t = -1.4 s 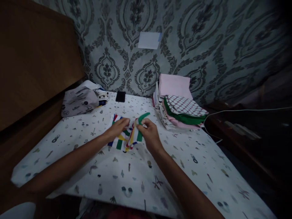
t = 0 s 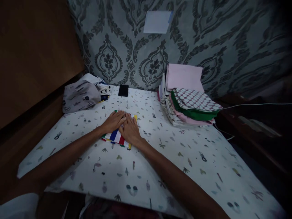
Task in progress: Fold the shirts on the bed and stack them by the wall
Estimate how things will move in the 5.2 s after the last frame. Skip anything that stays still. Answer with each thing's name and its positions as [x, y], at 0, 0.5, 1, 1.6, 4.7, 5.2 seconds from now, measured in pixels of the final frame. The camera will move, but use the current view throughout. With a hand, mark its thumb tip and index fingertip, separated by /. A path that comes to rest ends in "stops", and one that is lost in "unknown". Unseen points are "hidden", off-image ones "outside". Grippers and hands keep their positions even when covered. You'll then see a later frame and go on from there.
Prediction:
multicolor striped shirt: [120, 130] [119, 128] [119, 131] [164, 119] [200, 98] [200, 98]
white tank top with black stripes: [104, 92] [104, 92] [104, 92] [104, 92] [122, 61] [172, 82]
left hand: [124, 116]/[125, 113] [124, 116]/[125, 111] [127, 120]/[126, 116] [170, 102]/[162, 96] [120, 21]/[119, 25] outside/[143, 9]
right hand: [118, 125]/[122, 116] [110, 140]/[112, 127] [132, 140]/[133, 130] [209, 129]/[177, 123] [167, 91]/[171, 78] [197, 86]/[191, 94]

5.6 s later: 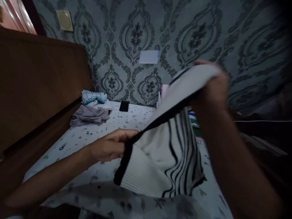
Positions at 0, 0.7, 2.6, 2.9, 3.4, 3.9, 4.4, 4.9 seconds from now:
white tank top with black stripes: [164, 149] [124, 152] [122, 158] [123, 159] [125, 155] [127, 152] [126, 146] [126, 146]
gray garment: [89, 115] [89, 115] [89, 115] [89, 115] [89, 115] [89, 115] [94, 107] [88, 108]
left hand: [138, 150]/[141, 148] [101, 136]/[101, 129] [101, 161]/[102, 161] [125, 135]/[128, 133] [111, 116]/[113, 115] [110, 109]/[111, 107] [92, 106]/[95, 104] [107, 109]/[109, 109]

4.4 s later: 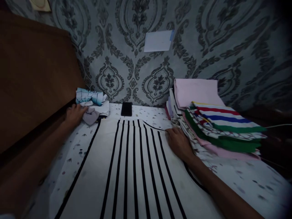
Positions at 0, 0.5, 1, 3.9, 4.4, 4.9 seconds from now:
white tank top with black stripes: [132, 167] [134, 169] [130, 166] [131, 174] [133, 172] [131, 166]
gray garment: [87, 116] [81, 117] stops
left hand: [84, 113]/[88, 110] [104, 116]/[107, 115] [110, 114]/[110, 114] [82, 158]/[79, 151] [88, 157]/[85, 148] unknown
right hand: [171, 134]/[166, 132] [155, 127]/[154, 126] [142, 117]/[141, 115] outside outside/[222, 214] [145, 162]/[146, 160]

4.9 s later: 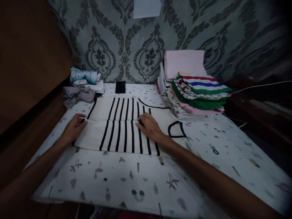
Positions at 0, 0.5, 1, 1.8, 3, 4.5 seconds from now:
white tank top with black stripes: [126, 126] [125, 125] [127, 126] [126, 127] [126, 131] [127, 133]
right hand: [137, 123]/[138, 122] [135, 126]/[131, 119] [147, 137]/[143, 125] [136, 101]/[137, 98] [166, 110]/[162, 110] [189, 149]/[190, 147]

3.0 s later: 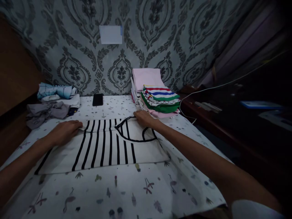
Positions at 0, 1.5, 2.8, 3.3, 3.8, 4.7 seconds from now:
left hand: [79, 128]/[82, 128] [63, 138]/[58, 142] [58, 146]/[48, 141] unknown
right hand: [139, 117]/[135, 117] [156, 149]/[159, 147] [165, 161]/[165, 154] [166, 156]/[165, 147] [147, 120]/[145, 120] [127, 150]/[127, 147]

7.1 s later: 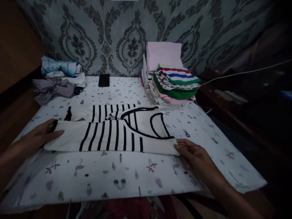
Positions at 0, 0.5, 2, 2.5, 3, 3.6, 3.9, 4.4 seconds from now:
white tank top with black stripes: [109, 131] [108, 131] [110, 131] [109, 129] [109, 130] [109, 124] [107, 131] [108, 130]
left hand: [66, 127]/[60, 122] [62, 128]/[57, 122] [68, 115]/[69, 112] [68, 106]/[65, 102] [69, 116]/[73, 111] unknown
right hand: [174, 142]/[173, 143] [174, 147]/[174, 140] [124, 119]/[123, 119] [123, 117]/[122, 119] [123, 120]/[121, 120] [121, 96]/[120, 97] [124, 112]/[120, 112] [124, 118]/[120, 119]

